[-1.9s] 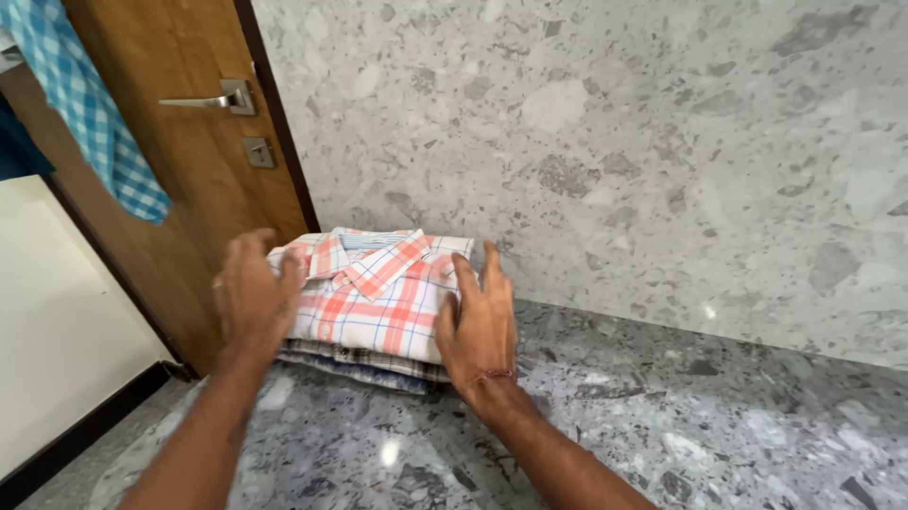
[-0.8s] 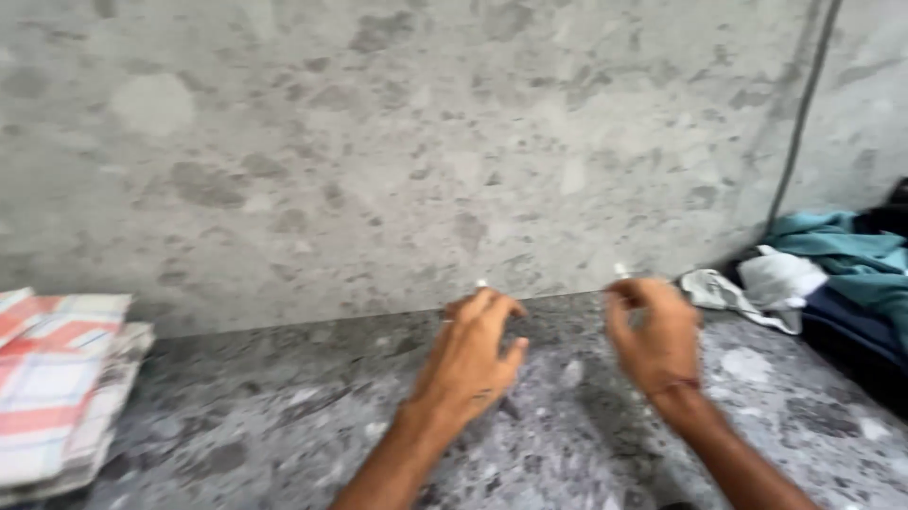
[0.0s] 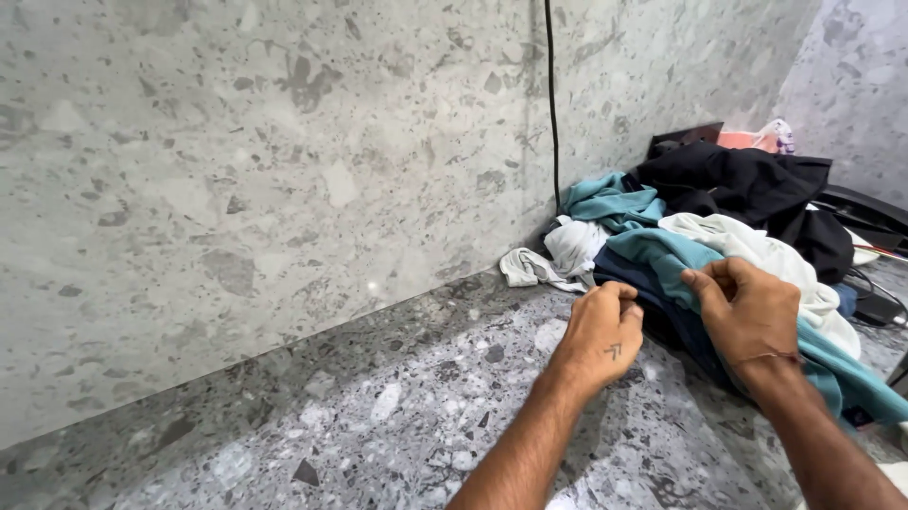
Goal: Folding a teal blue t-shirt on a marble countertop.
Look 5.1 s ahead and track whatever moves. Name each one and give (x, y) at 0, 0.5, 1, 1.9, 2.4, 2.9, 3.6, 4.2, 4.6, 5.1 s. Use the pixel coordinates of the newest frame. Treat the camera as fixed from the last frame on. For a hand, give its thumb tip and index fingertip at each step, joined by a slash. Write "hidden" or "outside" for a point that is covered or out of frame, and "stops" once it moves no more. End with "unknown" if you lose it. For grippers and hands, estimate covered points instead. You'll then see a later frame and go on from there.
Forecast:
teal blue t-shirt: (678, 262) (690, 258) (647, 262) (339, 427) (218, 491) (157, 505) outside (120, 503) outside outside
left hand: (637, 307)/(630, 295) (657, 256)/(665, 289) (595, 228)/(617, 231) (243, 413)/(293, 400) outside (94, 458)/(115, 404) (39, 437)/(85, 434) outside/(9, 409) (46, 445)/(28, 378) outside
right hand: (688, 273)/(705, 274) (669, 293)/(669, 297) (719, 250)/(705, 261) (470, 334)/(494, 319) (314, 398)/(308, 387) (271, 468)/(248, 435) (152, 469)/(108, 468) outside/(186, 411) outside/(156, 461) (280, 371)/(255, 391)

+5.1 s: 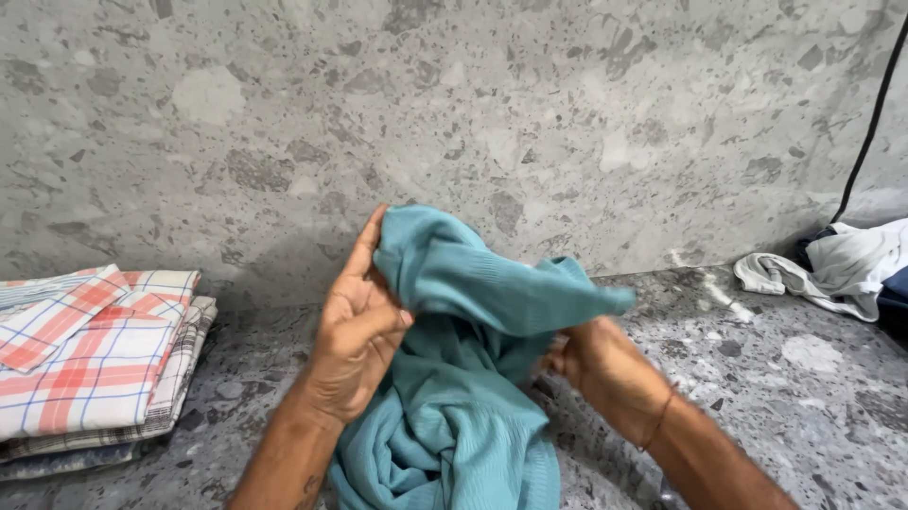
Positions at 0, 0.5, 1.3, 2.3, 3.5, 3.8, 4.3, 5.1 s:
teal blue t-shirt: (454, 368) (434, 367) (418, 387) (474, 401) (497, 402) (497, 417) (518, 420) (506, 427)
left hand: (404, 312)/(381, 206) (461, 386)/(387, 214) (406, 370)/(356, 257) (379, 388)/(331, 399) outside (490, 387)/(494, 384) (439, 496)/(407, 343) (353, 353)/(327, 336)
right hand: (578, 303)/(529, 315) (485, 372)/(471, 340) (496, 379)/(490, 380) (616, 285)/(606, 305) (612, 300)/(618, 264) (597, 374)/(622, 331) (720, 327)/(718, 316) (662, 330)/(667, 312)

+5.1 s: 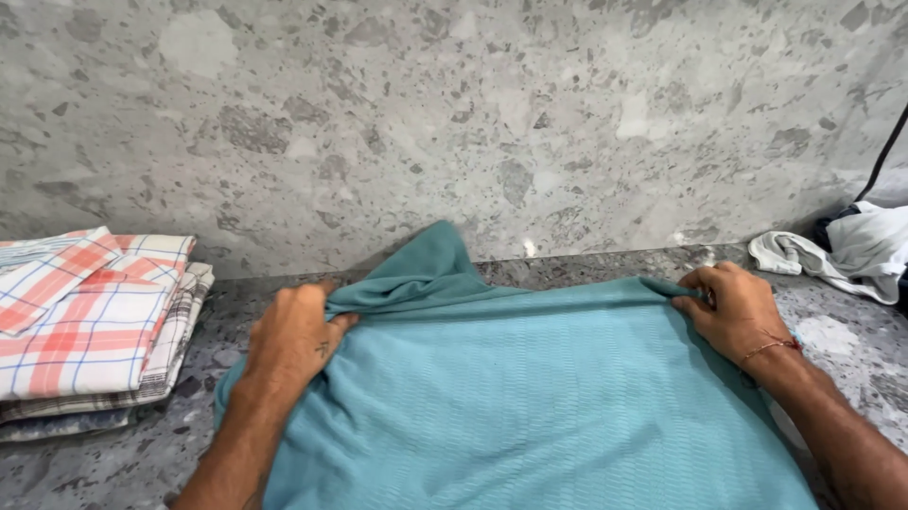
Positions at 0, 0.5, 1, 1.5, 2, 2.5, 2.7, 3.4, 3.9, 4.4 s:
teal blue t-shirt: (511, 397) (510, 386) (500, 375) (512, 384) (503, 355) (546, 403) (523, 362) (505, 329) (510, 408) (522, 406)
left hand: (357, 319)/(331, 301) (422, 356)/(418, 344) (498, 501)/(516, 489) (467, 346)/(465, 349) (396, 330)/(389, 302) (327, 443)/(414, 361) (345, 338)/(366, 285) (356, 385)/(342, 286) (246, 310)/(247, 299) (374, 337)/(361, 319)
right hand: (676, 305)/(682, 287) (682, 300)/(703, 283) outside/(658, 501) (643, 334)/(629, 329) (655, 339)/(646, 308) (745, 359)/(726, 345) (732, 312)/(721, 308) (556, 413)/(554, 343) (646, 363)/(685, 384) (681, 314)/(686, 321)

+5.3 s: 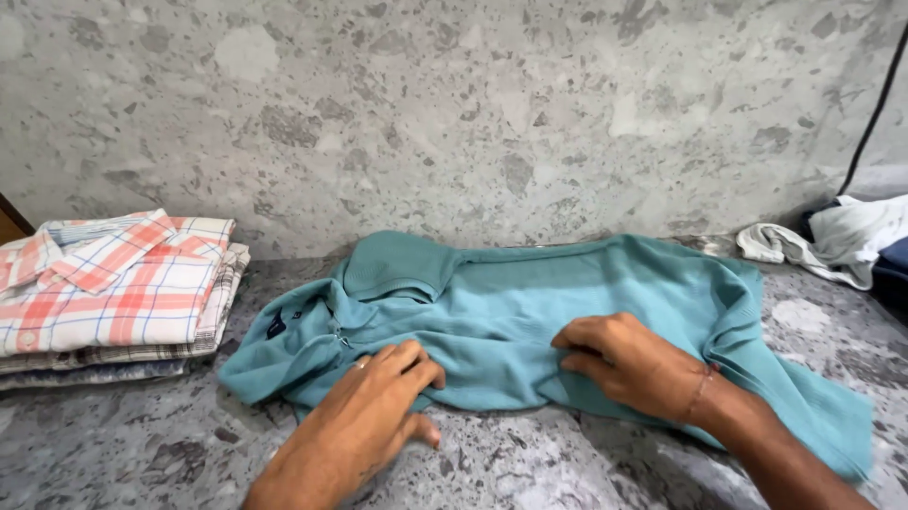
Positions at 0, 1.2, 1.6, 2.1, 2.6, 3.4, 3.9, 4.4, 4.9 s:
teal blue t-shirt: (518, 326) (538, 344) (525, 354) (529, 353) (532, 370) (527, 389) (531, 387) (535, 416) (562, 418)
left hand: (436, 435)/(437, 386) (423, 394)/(425, 380) (417, 377)/(427, 352) (450, 386)/(463, 369) (455, 405)/(432, 412) (431, 473)/(434, 468) (421, 479)/(417, 471) outside (504, 427)/(479, 351)
right hand: (564, 364)/(558, 349) (508, 451)/(518, 379) (527, 364)/(533, 370) (518, 420)/(525, 355) (680, 376)/(648, 330) (776, 459)/(678, 417) (747, 453)/(689, 392) outside (661, 393)/(684, 366)

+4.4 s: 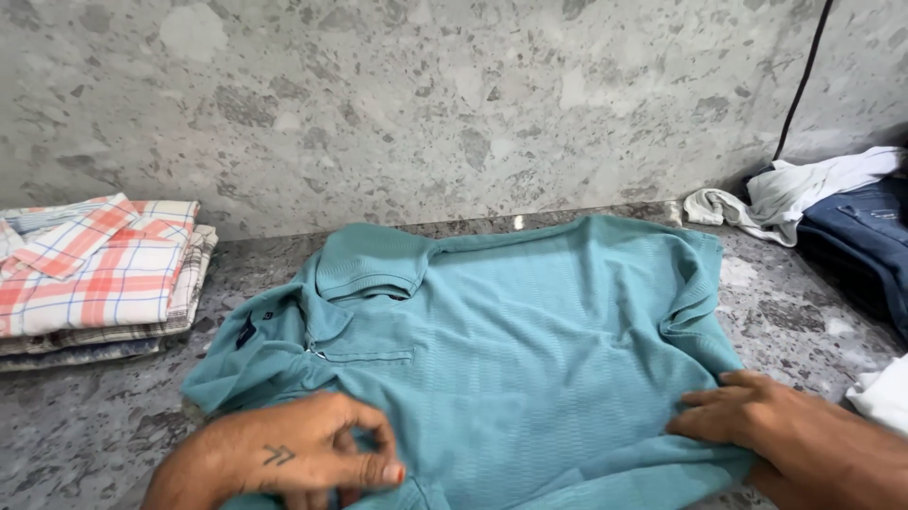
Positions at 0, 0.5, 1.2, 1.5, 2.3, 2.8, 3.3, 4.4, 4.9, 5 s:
teal blue t-shirt: (490, 361) (515, 362) (506, 360) (508, 358) (488, 341) (483, 328) (478, 333) (489, 319) (497, 307) (497, 307)
off-white garment: (882, 394) (882, 394) (882, 394) (882, 394) (882, 394) (882, 394) (882, 394) (882, 394) outside outside
left hand: (403, 469)/(386, 467) (459, 373)/(436, 307) (390, 277)/(354, 213) (448, 282)/(417, 251) (412, 269)/(366, 240) (408, 261)/(353, 231) (404, 264)/(380, 246) (687, 341)/(669, 285) (704, 347)/(682, 290) (704, 346)/(683, 289)
right hand: (759, 469)/(677, 430) (605, 334)/(627, 309) (607, 278)/(627, 244) (552, 269)/(576, 238) (536, 271)/(564, 235) (548, 256)/(562, 223) (562, 249)/(568, 230) (756, 303)/(763, 293) (867, 294)/(864, 320) (893, 285)/(879, 315)

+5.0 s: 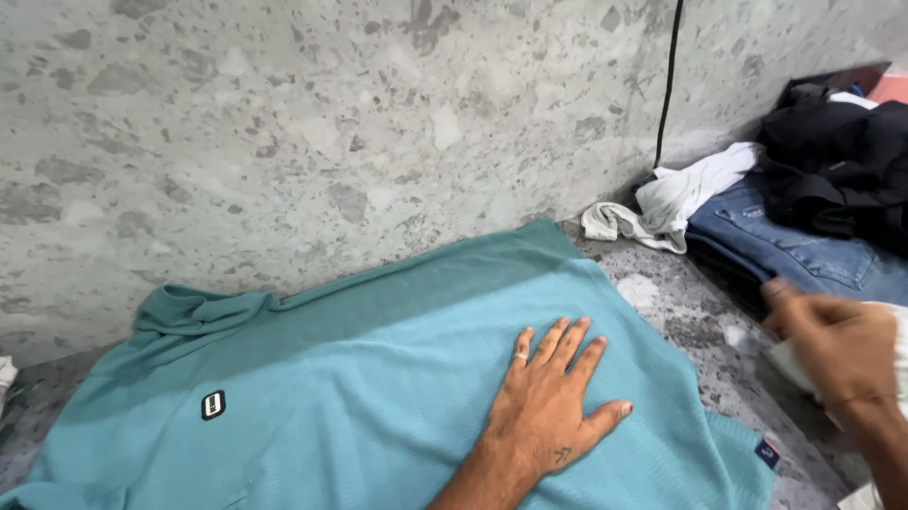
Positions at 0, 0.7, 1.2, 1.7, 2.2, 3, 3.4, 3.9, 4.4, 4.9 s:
teal blue t-shirt: (397, 397) (397, 397) (397, 397) (414, 395) (415, 401) (397, 410) (400, 418) (395, 415) (391, 389) (367, 374)
off-white garment: (872, 347) (855, 233) (832, 243) (832, 243) (832, 243) (832, 243) (832, 243) (832, 243) (832, 243) hidden
left hand: (627, 410)/(595, 339) (631, 408)/(599, 339) (633, 410)/(600, 339) (636, 410)/(603, 341) (630, 407)/(598, 339) (532, 361)/(532, 341) (291, 378)/(264, 358) (286, 344)/(230, 323) (272, 331)/(220, 314) (250, 341)/(213, 320)
right hand: (791, 296)/(785, 326) (760, 171)/(769, 175) (726, 394)/(726, 393) (781, 466)/(798, 445) (813, 472)/(820, 443) (560, 323)/(554, 293) (566, 351)/(568, 299) (527, 327)/(551, 308) (487, 299)/(499, 265) (270, 290)/(289, 290)

